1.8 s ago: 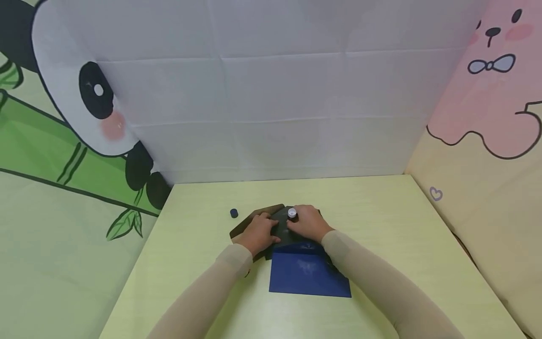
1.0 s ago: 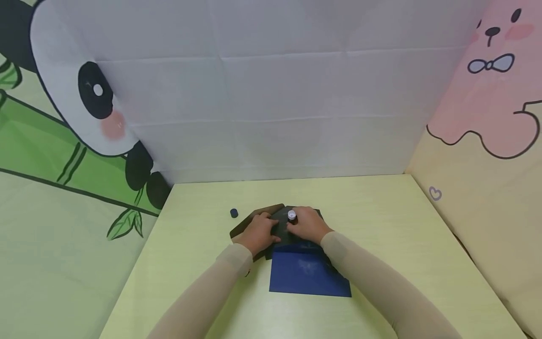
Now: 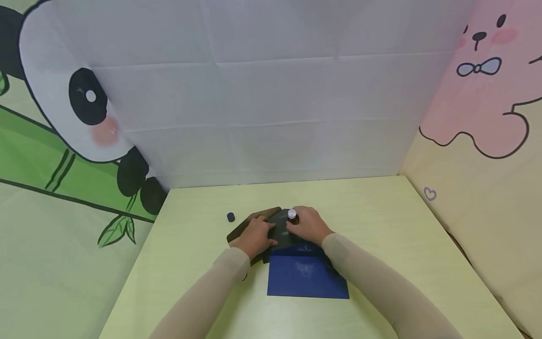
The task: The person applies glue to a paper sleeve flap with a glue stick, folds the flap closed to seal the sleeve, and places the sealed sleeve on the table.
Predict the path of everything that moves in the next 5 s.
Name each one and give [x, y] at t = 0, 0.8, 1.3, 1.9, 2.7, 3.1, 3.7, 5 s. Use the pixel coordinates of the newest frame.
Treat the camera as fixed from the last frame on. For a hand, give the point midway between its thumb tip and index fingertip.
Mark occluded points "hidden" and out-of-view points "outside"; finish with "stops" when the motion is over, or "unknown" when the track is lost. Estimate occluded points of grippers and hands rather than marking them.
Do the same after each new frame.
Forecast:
blue and white glue stick: [292, 217] [288, 220] [295, 221] [301, 218] [325, 221] [331, 220] [336, 223] [345, 228]
dark green envelope: [287, 236] [287, 236] [287, 236] [287, 236] [287, 236] [295, 226] [295, 220] [302, 228]
left hand: [269, 233] [268, 233] [267, 235] [267, 234] [265, 230] [268, 214] [272, 210] [283, 224]
right hand: [283, 224] [278, 228] [284, 227] [287, 223] [313, 220] [319, 219] [324, 220] [333, 226]

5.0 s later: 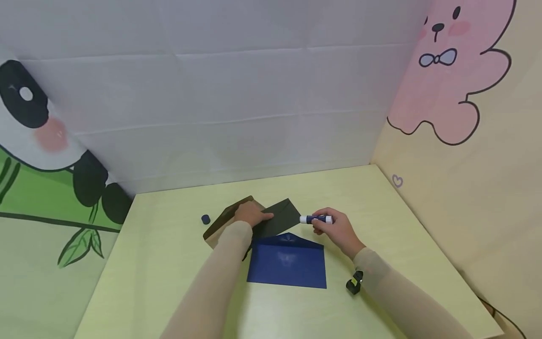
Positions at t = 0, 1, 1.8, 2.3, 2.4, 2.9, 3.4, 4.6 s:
blue and white glue stick: [316, 219] [311, 217] [308, 215] [305, 216] [306, 216] [309, 219] [309, 218] [304, 213]
dark green envelope: [273, 221] [267, 219] [267, 217] [266, 216] [266, 217] [269, 219] [270, 220] [263, 213]
left hand: [258, 217] [248, 214] [256, 213] [249, 213] [248, 213] [248, 215] [261, 213] [247, 209]
right hand: [304, 218] [300, 215] [296, 213] [294, 214] [294, 215] [298, 218] [298, 217] [293, 211]

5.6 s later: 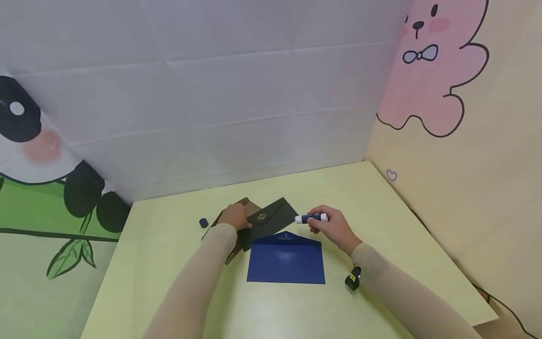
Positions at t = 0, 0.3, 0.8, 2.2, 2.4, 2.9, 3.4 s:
blue and white glue stick: [311, 218] [312, 217] [317, 217] [332, 219] stops
dark green envelope: [268, 222] [268, 221] [268, 215] [303, 203] stops
left hand: [241, 225] [241, 225] [240, 213] [275, 202] [275, 200] [273, 221] [274, 239]
right hand: [300, 218] [301, 217] [305, 216] [320, 217] stops

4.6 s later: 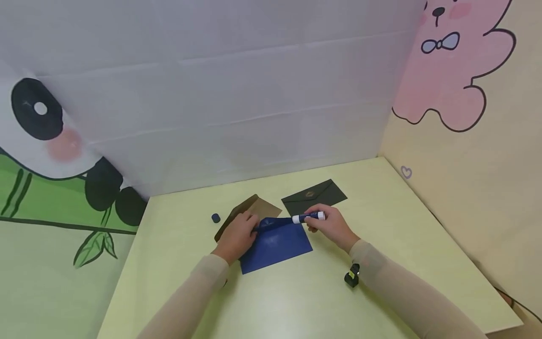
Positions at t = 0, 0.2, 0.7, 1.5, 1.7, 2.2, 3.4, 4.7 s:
blue and white glue stick: [308, 218] [305, 217] [285, 214] [265, 221] [267, 221] [276, 220] [256, 225] [274, 219]
right hand: [298, 217] [294, 217] [273, 217] [258, 230] [260, 230] [267, 229] [249, 233] [265, 228]

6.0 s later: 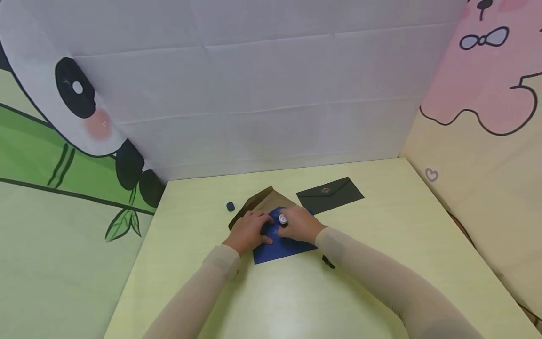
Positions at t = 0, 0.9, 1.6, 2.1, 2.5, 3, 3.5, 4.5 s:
blue and white glue stick: [283, 220] [298, 208] [320, 209] [327, 210] [329, 210] [331, 210] [327, 205] [323, 206]
blue envelope: [285, 240] [285, 240] [285, 240] [285, 240] [287, 235] [287, 233] [281, 226] [283, 227]
left hand: [265, 232] [266, 232] [266, 232] [265, 233] [267, 226] [268, 210] [265, 210] [272, 222]
right hand: [274, 228] [284, 215] [310, 209] [316, 211] [318, 211] [320, 210] [316, 205] [313, 206]

